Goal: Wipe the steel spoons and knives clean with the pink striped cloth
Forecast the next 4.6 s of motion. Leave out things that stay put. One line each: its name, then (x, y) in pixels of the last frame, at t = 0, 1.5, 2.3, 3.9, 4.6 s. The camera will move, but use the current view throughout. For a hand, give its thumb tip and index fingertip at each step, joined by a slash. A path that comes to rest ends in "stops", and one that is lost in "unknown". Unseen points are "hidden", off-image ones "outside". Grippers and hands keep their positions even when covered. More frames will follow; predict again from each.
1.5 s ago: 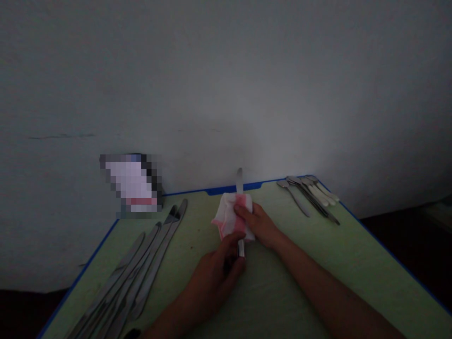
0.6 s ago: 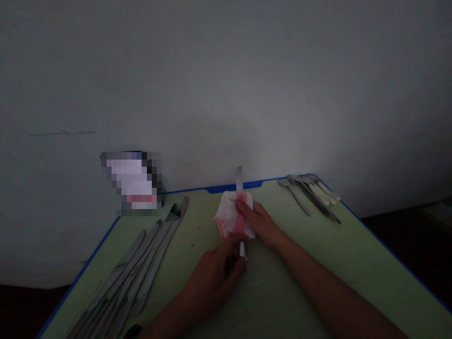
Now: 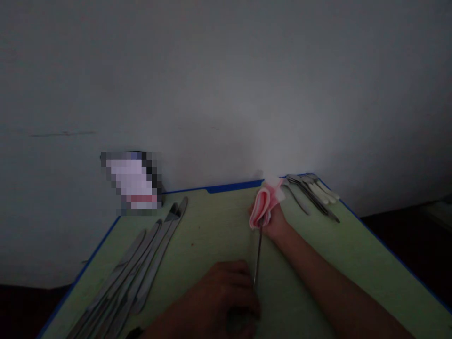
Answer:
steel table knife: (260, 241) (245, 220) (246, 217) (251, 224) (244, 215)
pink and white striped cloth: (264, 202) (244, 205) hidden (257, 201) (259, 202)
left hand: (249, 326)/(259, 326) (235, 260)/(235, 258) (236, 250)/(230, 265) (239, 263)/(229, 276) (229, 244)/(224, 262)
right hand: (263, 188)/(263, 200) (259, 188)/(246, 191) unknown

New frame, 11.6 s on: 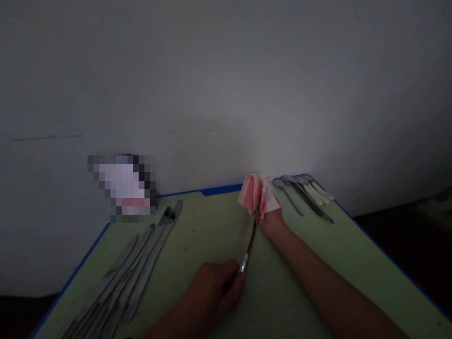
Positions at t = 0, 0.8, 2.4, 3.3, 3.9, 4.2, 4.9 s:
steel table knife: (252, 236) (250, 245) (241, 227) (236, 217) stops
pink and white striped cloth: (257, 196) hidden (235, 211) (228, 217) stops
left hand: (244, 277)/(237, 294) (245, 297)/(235, 303) (241, 273)/(236, 280) (239, 260)/(235, 269) (237, 258)/(236, 265) (238, 260)/(237, 266) (237, 263)/(234, 270)

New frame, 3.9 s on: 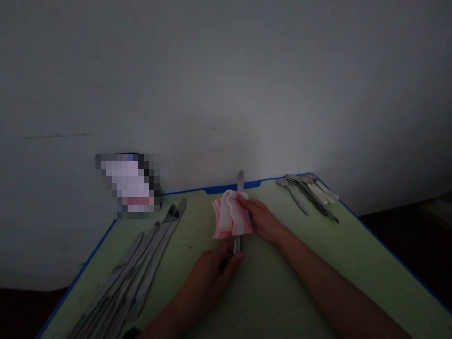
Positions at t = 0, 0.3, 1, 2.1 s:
left hand: (241, 256)/(240, 263) (242, 258)/(241, 264) (241, 261)/(238, 268) (245, 263)/(245, 251)

